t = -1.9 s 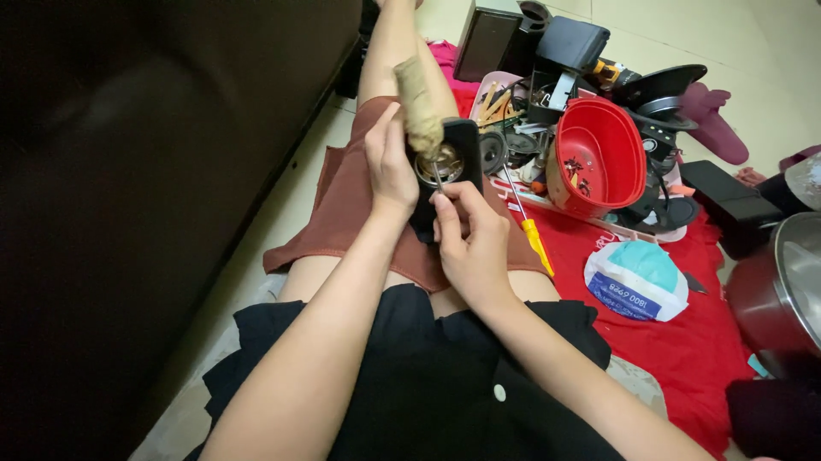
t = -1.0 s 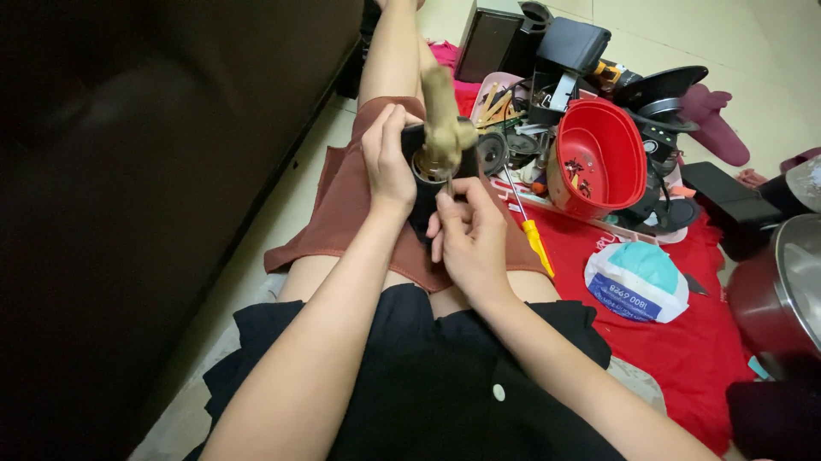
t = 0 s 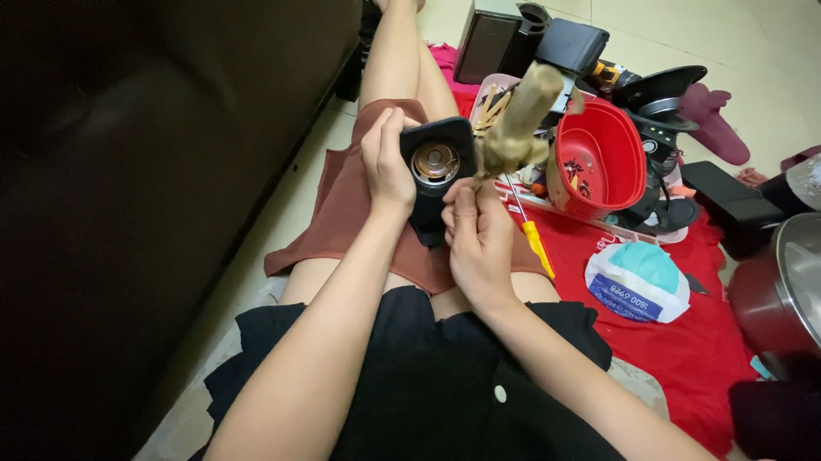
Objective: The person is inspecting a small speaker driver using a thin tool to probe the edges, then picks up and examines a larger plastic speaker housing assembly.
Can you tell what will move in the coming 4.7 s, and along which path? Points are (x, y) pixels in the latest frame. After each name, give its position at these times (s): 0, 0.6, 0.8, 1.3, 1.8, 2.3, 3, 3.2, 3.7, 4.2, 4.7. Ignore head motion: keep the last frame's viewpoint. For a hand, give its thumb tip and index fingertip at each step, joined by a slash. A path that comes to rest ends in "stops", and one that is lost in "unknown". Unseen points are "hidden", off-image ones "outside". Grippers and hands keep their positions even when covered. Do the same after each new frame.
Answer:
black plastic speaker housing with driver: (436, 172) (438, 176) (436, 164) (424, 163) (430, 158) (429, 157) (430, 128) (436, 129) (423, 144) (423, 150) (418, 154)
flat screwdriver with beige wrapped handle: (503, 151) (434, 135) (437, 198) (544, 154) (481, 187) (478, 190) (478, 129) (484, 133) (467, 139) (474, 138) (478, 134)
left hand: (400, 110)/(424, 134) (387, 120)/(400, 135) (388, 105)/(409, 125) (378, 99)/(398, 127) (387, 91)/(404, 122) (387, 97)/(406, 123) (376, 95)/(390, 102) (411, 98)/(405, 110) (420, 160)/(396, 137) (452, 116)/(418, 120) (436, 134)/(421, 131)
right hand: (464, 187)/(443, 200) (478, 198)/(466, 198) (482, 206)/(476, 201) (547, 232)/(500, 217) (472, 233)/(451, 250) (474, 245)/(451, 251) (438, 179)/(439, 193) (435, 179)/(439, 188) (420, 184)/(412, 163) (439, 186)/(429, 168) (454, 192)/(439, 181)

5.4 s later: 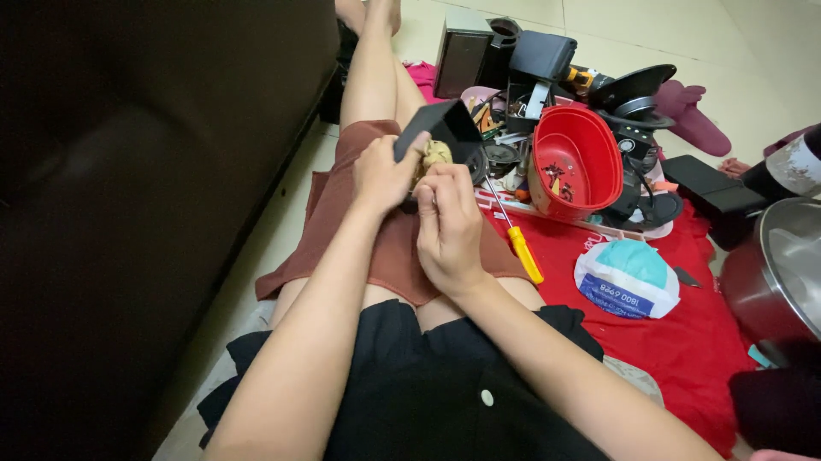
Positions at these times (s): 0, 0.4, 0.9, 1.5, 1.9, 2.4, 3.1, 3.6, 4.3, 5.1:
black plastic speaker housing with driver: (439, 138) (422, 149) (436, 144) (440, 146) (441, 146) (442, 146) (441, 145) (440, 146) (422, 144) (422, 149)
left hand: (424, 142)/(408, 153) (399, 124)/(402, 152) (400, 129)/(404, 149) stops
right hand: (425, 185)/(416, 197) (423, 185)/(427, 215) (419, 184)/(423, 219) (415, 187)/(420, 220) (413, 189)/(416, 219) (411, 188)/(416, 214) (413, 188)/(417, 214) (412, 188)/(418, 215) (420, 184)/(424, 212) (426, 180)/(428, 210)

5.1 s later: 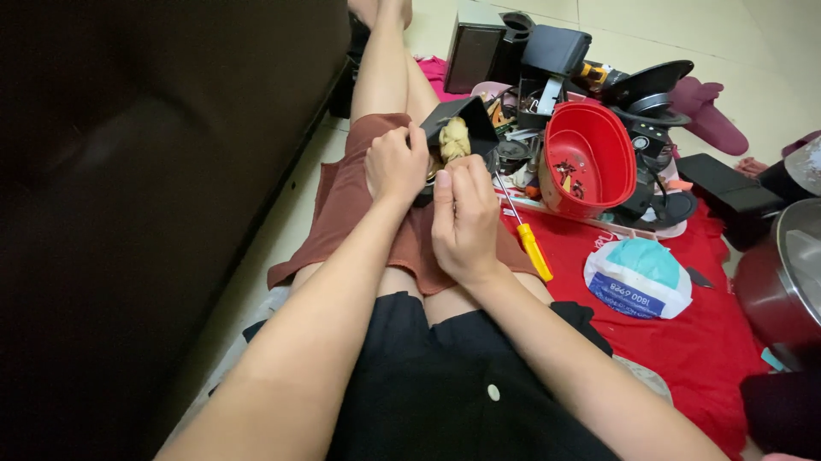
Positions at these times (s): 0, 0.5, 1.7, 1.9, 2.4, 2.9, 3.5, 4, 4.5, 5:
flat screwdriver with beige wrapped handle: (455, 146) (459, 146) (455, 147) (450, 150) (454, 148) (453, 147) (449, 151) (457, 146) (446, 146) (429, 146)
right hand: (439, 173)/(440, 203) (446, 170)/(447, 201) (444, 173)/(444, 205) (442, 174)/(443, 207) (444, 173)/(444, 205) (442, 173)/(441, 204) (442, 175)/(444, 208) (446, 176)/(445, 204) (438, 178)/(426, 183) (435, 191)/(407, 182)

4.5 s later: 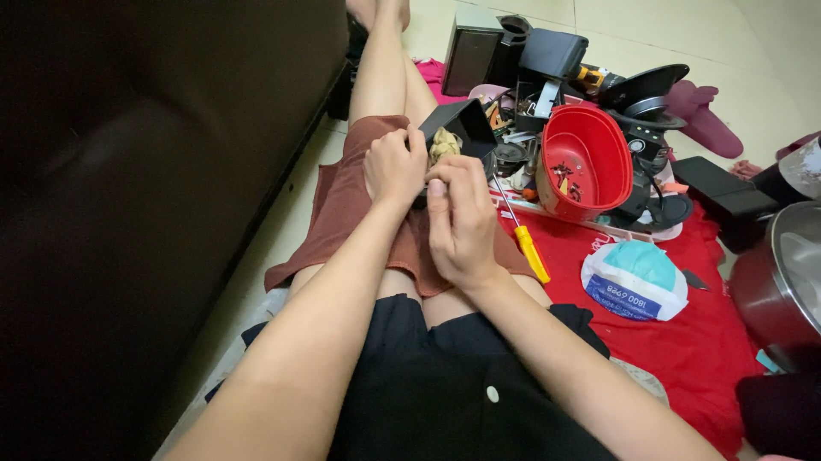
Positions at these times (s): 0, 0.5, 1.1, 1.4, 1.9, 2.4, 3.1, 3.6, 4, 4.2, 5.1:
black plastic speaker housing with driver: (432, 138) (448, 145) (449, 147) (441, 137) (436, 134) (434, 154) (434, 150) stops
flat screwdriver with beige wrapped handle: (445, 149) (428, 148) (432, 153) (440, 153) (437, 153) (426, 185) (425, 183) (423, 181) (433, 176) (430, 195) (432, 193)
left hand: (412, 131)/(415, 149) (412, 130)/(412, 148) (411, 129)/(412, 148) (421, 126)/(412, 146) (427, 124)/(407, 148) (429, 132)/(409, 161) (420, 130)/(408, 135) (411, 128)/(409, 134) stops
right hand: (437, 180)/(425, 184) (435, 193)/(407, 184) (433, 190)/(411, 189) (437, 189)/(420, 188) (438, 181)/(425, 189) (445, 181)/(429, 195) (426, 195)/(428, 184) (408, 198)/(413, 168) (420, 181)/(427, 155) (413, 198)/(422, 176) (420, 196)/(429, 174)

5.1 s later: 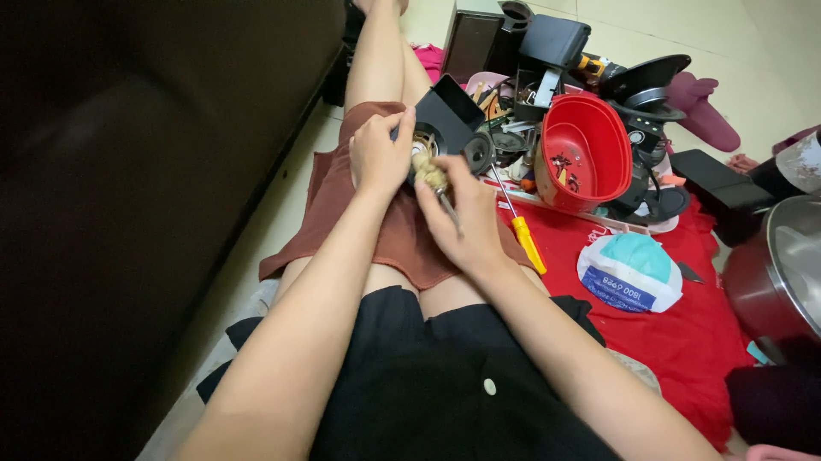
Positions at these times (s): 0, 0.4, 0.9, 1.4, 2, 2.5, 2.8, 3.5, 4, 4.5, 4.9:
left hand: (413, 111)/(409, 117) (413, 109)/(409, 118) (414, 111)/(411, 118) (415, 111)/(410, 118) (415, 111)/(410, 119) (415, 111)/(410, 118) (415, 110)/(410, 118) (414, 110)/(410, 118) (413, 109)/(411, 121) (405, 108)/(408, 130) (404, 111)/(407, 138)
right hand: (422, 182)/(432, 160) (421, 182)/(431, 165) (423, 183)/(435, 167) (428, 185)/(439, 175) (427, 186)/(438, 175) (430, 182)/(439, 173) (430, 184)/(441, 173) (433, 181)/(443, 173) (432, 178)/(441, 167) stops

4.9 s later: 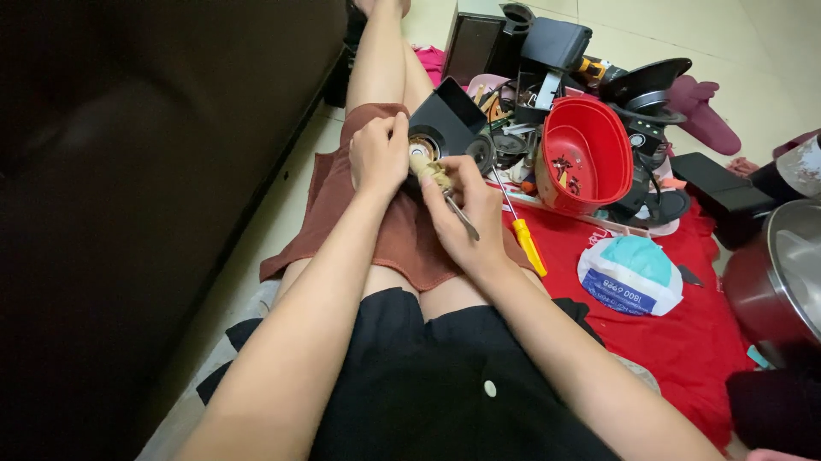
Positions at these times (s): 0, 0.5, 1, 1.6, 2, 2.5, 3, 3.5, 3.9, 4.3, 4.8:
flat screwdriver with beige wrapped handle: (441, 183) (439, 180) (440, 176) (432, 179) (433, 176) (427, 177) (453, 183) (456, 185) (464, 177) (467, 171) (480, 167)
left hand: (401, 115)/(405, 141) (399, 123)/(404, 149) (394, 125)/(401, 151) (394, 126)/(399, 151) (391, 126)/(398, 148) (390, 123)/(401, 141) (418, 120)/(407, 132) (416, 117)/(404, 131) (417, 117)/(404, 130) (401, 112)/(403, 136) (402, 114)/(402, 138)
right hand: (428, 180)/(433, 168) (425, 178)/(431, 167) (421, 178)/(428, 161) (417, 183)/(422, 160) (416, 182)/(417, 155) (415, 185)/(416, 156) (443, 176)/(444, 173) (445, 175)/(450, 175) (451, 171)/(459, 168) (451, 170)/(467, 163) (466, 165)/(478, 152)

